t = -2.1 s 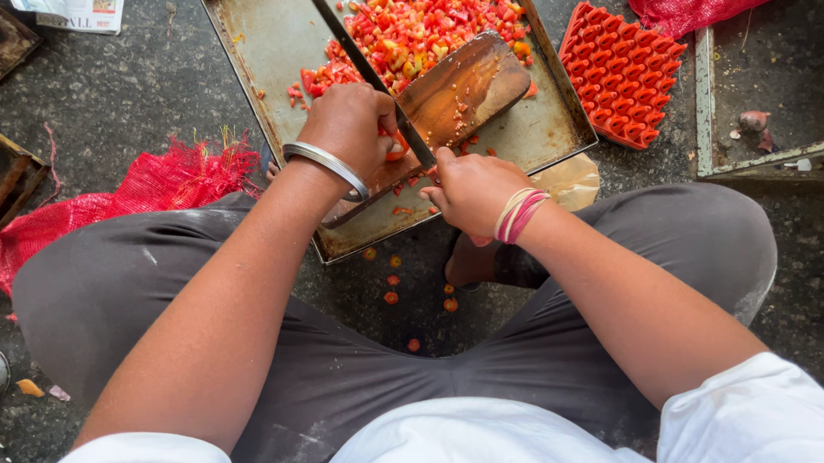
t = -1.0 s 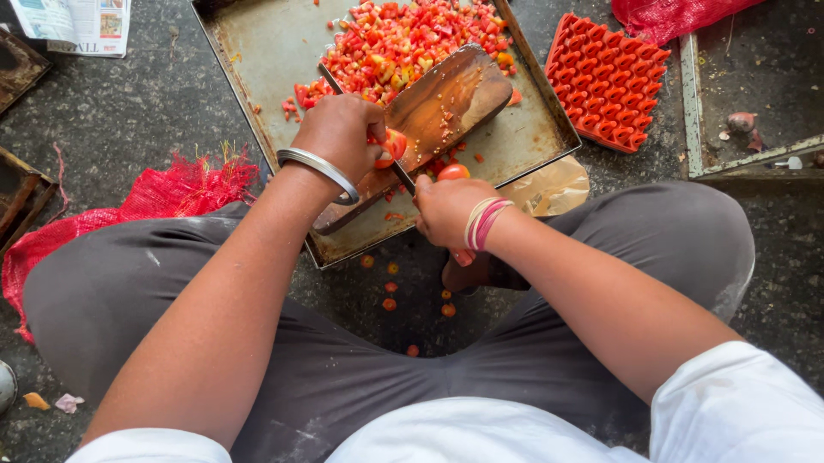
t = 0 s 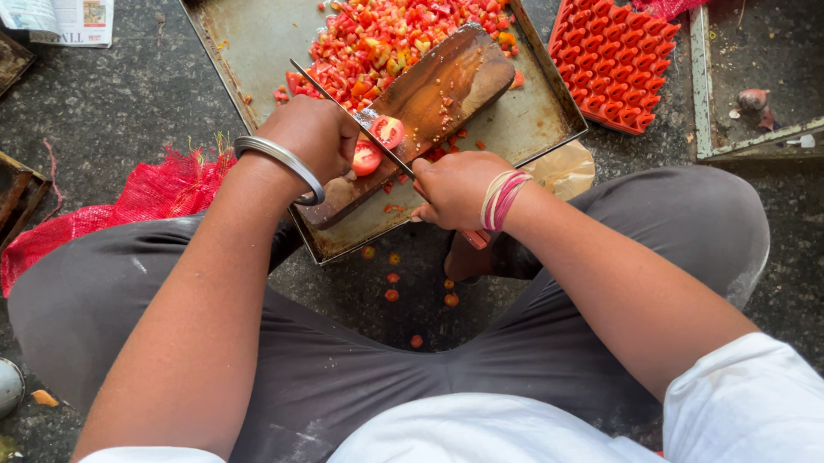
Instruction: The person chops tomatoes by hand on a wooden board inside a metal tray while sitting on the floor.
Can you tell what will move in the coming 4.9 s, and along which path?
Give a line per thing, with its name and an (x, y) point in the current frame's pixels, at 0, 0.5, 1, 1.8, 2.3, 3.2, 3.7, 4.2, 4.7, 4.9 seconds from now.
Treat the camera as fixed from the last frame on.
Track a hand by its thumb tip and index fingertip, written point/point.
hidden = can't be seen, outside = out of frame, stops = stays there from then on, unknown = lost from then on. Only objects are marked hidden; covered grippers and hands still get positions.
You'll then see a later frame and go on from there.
long knife with red handle: (386, 152) (389, 155) (391, 157) (380, 118) (372, 111) (390, 148) (382, 96) (393, 80) (394, 79) (371, 144)
tomato half: (364, 157) (370, 142) (364, 153) (357, 139) (355, 136) (352, 141) (360, 148) (367, 149) stops
tomato half: (386, 131) (386, 131) (386, 131) (378, 125) (368, 111) (347, 110) stops
left hand: (337, 158)/(339, 160) (344, 169)/(350, 172) (358, 169)/(335, 135) (352, 151)/(343, 136) (350, 143)/(340, 130) (340, 126)/(339, 116) (366, 134)/(347, 115) (358, 149)/(353, 134) (353, 146)/(354, 137) (354, 143)/(354, 137)
right hand: (418, 215)/(433, 184) (416, 222)/(430, 189) (422, 212)/(437, 187) (400, 173)/(428, 155) (393, 172)/(420, 157) (403, 190)/(429, 175) (397, 160)/(422, 141) (393, 140)/(409, 127) (394, 134)/(413, 120) (388, 178)/(406, 157)

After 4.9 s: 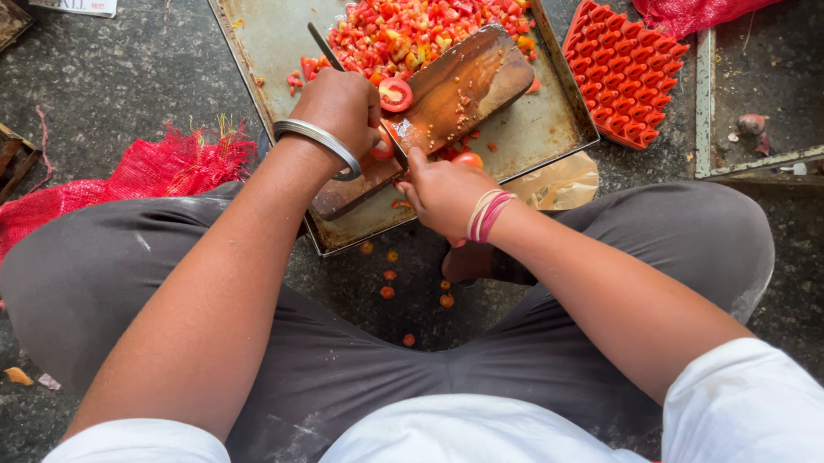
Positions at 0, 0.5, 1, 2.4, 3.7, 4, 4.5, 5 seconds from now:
long knife with red handle: (389, 134) (409, 74) (406, 82) (395, 139) (395, 124) (393, 128) (389, 113) (412, 147)
tomato half: (380, 144) (388, 134) (393, 130) (396, 131) (389, 140) (385, 133) (382, 142) (383, 143)
right hand: (404, 169)/(422, 149) (409, 130)/(428, 113) (412, 134)/(430, 117) (405, 190)/(422, 174) (408, 174)/(425, 158) (409, 179)/(423, 157) (405, 168)/(425, 157) (438, 196)/(462, 195)

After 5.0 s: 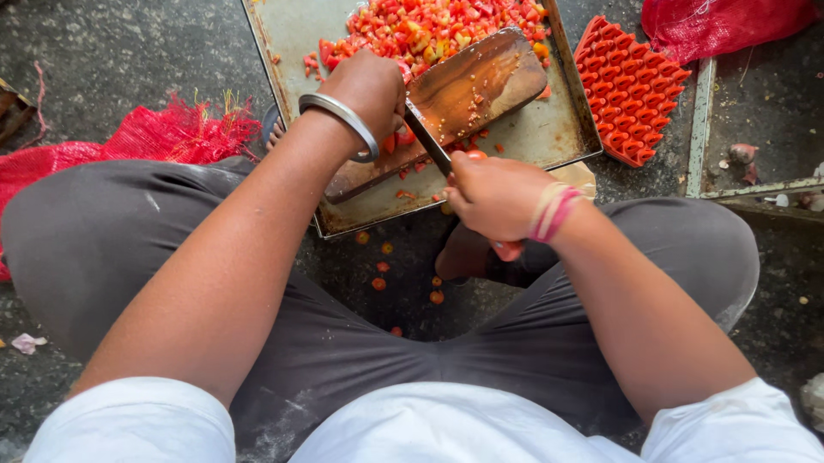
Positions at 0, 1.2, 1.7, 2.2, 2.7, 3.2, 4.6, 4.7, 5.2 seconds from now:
long knife with red handle: (429, 141) (437, 116) (431, 119) (427, 131) (436, 136) (448, 148) (429, 146) (412, 129) (412, 123)
left hand: (391, 116)/(393, 115) (407, 154)/(411, 106) (399, 137)/(392, 102) (388, 132)/(403, 106) (390, 126)/(396, 119) (391, 129)/(395, 123) (396, 132)/(390, 118) (389, 128)/(390, 118) (388, 118)/(388, 115)
right hand: (451, 191)/(472, 193) (449, 157)/(470, 148) (448, 163)/(472, 155) (442, 179)/(465, 171) (451, 171)/(471, 170) (467, 183)/(488, 185) (435, 193)/(446, 172) (430, 181)/(447, 177) (427, 165)/(443, 154)

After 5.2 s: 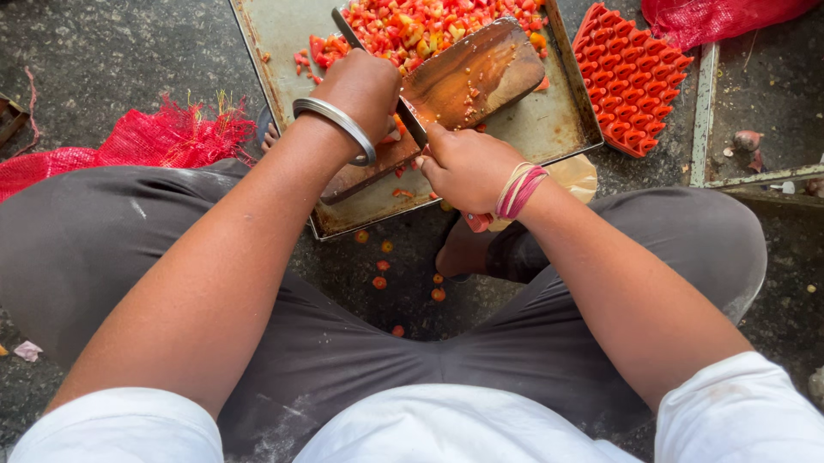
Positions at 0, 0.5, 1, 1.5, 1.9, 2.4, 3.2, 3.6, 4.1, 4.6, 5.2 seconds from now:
long knife with red handle: (406, 117) (401, 120) (400, 114) (399, 131) (398, 114) (404, 130) (398, 112) (396, 114) (399, 136) (412, 124) (399, 122)
tomato half: (393, 126) (391, 125) (389, 128) (388, 126) (387, 126) (390, 122) (393, 122) (396, 119) (401, 114) (406, 113) (409, 108)
left hand: (382, 113)/(381, 109) (389, 124)/(385, 111) (380, 110)/(383, 106) (378, 114)/(379, 108) (375, 110)/(380, 108) (371, 95)/(372, 88) (373, 102)/(370, 93) (373, 104)/(370, 94) (370, 99)/(369, 94) (378, 119)/(387, 108) (383, 110)/(384, 108)
right hand: (422, 160)/(439, 148) (429, 182)/(442, 167) (411, 158)/(428, 145) (408, 183)/(428, 173) (410, 161)/(431, 154) (428, 181)/(442, 181) (409, 158)/(432, 151) (407, 163)/(425, 153) (407, 187)/(428, 182) (418, 155)/(436, 150) (410, 174)/(432, 169)

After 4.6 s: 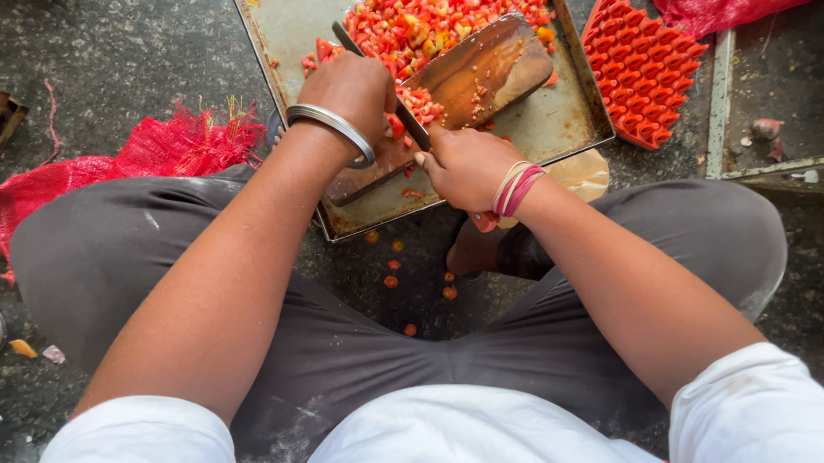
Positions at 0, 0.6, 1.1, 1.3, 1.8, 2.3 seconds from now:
left hand: (378, 121)/(386, 110) (383, 112)/(384, 110) (380, 119)/(384, 111) (380, 114)/(383, 110) (378, 102)/(380, 103) (379, 116)/(381, 108)
right hand: (419, 156)/(437, 150) (411, 174)/(434, 169) (412, 152)/(439, 151) (409, 165)/(434, 154) (404, 165)/(428, 157) (414, 157)/(440, 149)

